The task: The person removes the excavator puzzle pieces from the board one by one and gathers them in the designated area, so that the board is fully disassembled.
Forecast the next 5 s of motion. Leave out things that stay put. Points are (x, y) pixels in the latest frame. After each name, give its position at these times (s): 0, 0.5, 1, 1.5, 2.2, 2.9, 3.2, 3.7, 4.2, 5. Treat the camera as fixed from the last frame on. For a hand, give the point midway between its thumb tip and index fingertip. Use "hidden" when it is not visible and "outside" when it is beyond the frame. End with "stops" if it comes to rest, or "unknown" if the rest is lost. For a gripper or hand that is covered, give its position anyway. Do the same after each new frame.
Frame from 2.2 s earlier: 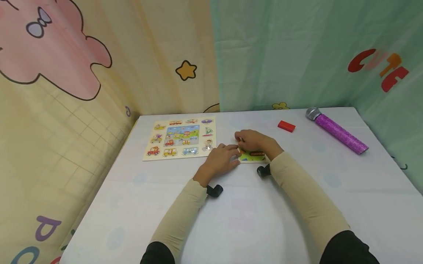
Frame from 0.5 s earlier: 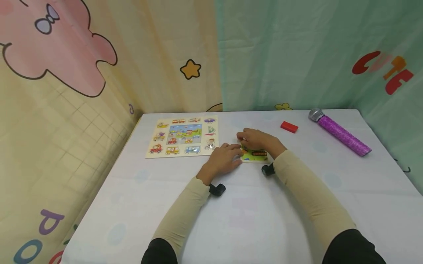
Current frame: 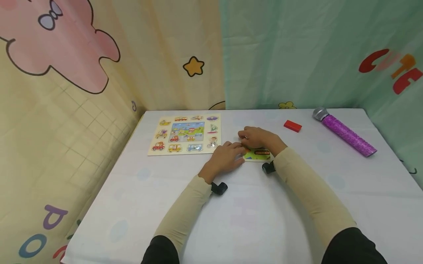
green corner jigsaw piece: hidden hidden (248, 143) (248, 141) (290, 141) stops
right hand: (242, 143) (242, 141) (245, 139) (246, 140) (290, 138) (291, 142) (291, 142) (288, 137) (252, 142) (250, 143)

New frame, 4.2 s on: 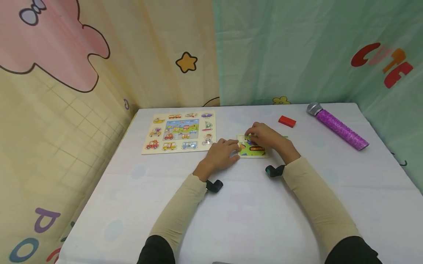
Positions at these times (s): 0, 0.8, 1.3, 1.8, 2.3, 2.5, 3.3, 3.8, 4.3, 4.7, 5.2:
jigsaw piece with blue excavator cab: (252, 138) (251, 137) (252, 138) (253, 138) (259, 136) (280, 134) (297, 139) stops
right hand: (248, 139) (245, 140) (250, 136) (251, 137) (263, 134) (283, 133) (301, 138) (301, 138) (281, 134) (256, 139) (256, 140)

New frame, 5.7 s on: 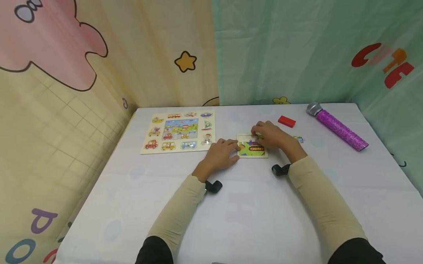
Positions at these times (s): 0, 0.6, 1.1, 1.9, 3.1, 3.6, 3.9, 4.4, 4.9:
green and blue corner jigsaw piece: (258, 136) (261, 137) (283, 129) (312, 138) stops
right hand: (254, 140) (255, 140) (279, 131) (311, 140) (312, 133) (254, 141) (241, 143) stops

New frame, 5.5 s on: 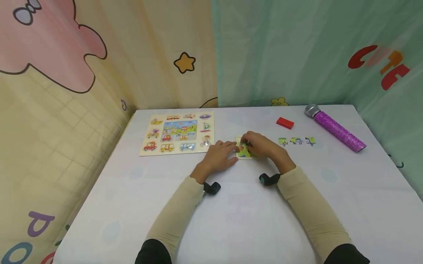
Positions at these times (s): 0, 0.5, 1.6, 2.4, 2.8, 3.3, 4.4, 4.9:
green and orange jigsaw piece: (243, 146) (244, 146) (270, 142) (286, 152) (285, 152) (285, 152) hidden hidden
right hand: (243, 146) (243, 145) (273, 142) (291, 152) (291, 153) (291, 153) (247, 145) (247, 146)

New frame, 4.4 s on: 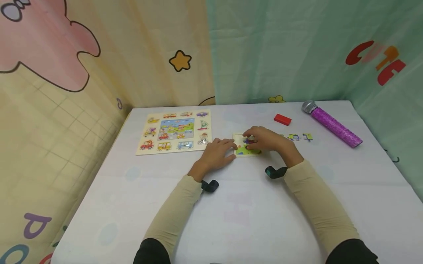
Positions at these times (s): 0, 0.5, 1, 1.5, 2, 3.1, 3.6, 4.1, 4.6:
purple and red jigsaw piece: (248, 143) (248, 142) (247, 141) (247, 140) (285, 133) (294, 149) (296, 147) stops
right hand: (245, 143) (245, 143) (245, 142) (244, 141) (276, 135) (289, 142) (252, 142) stops

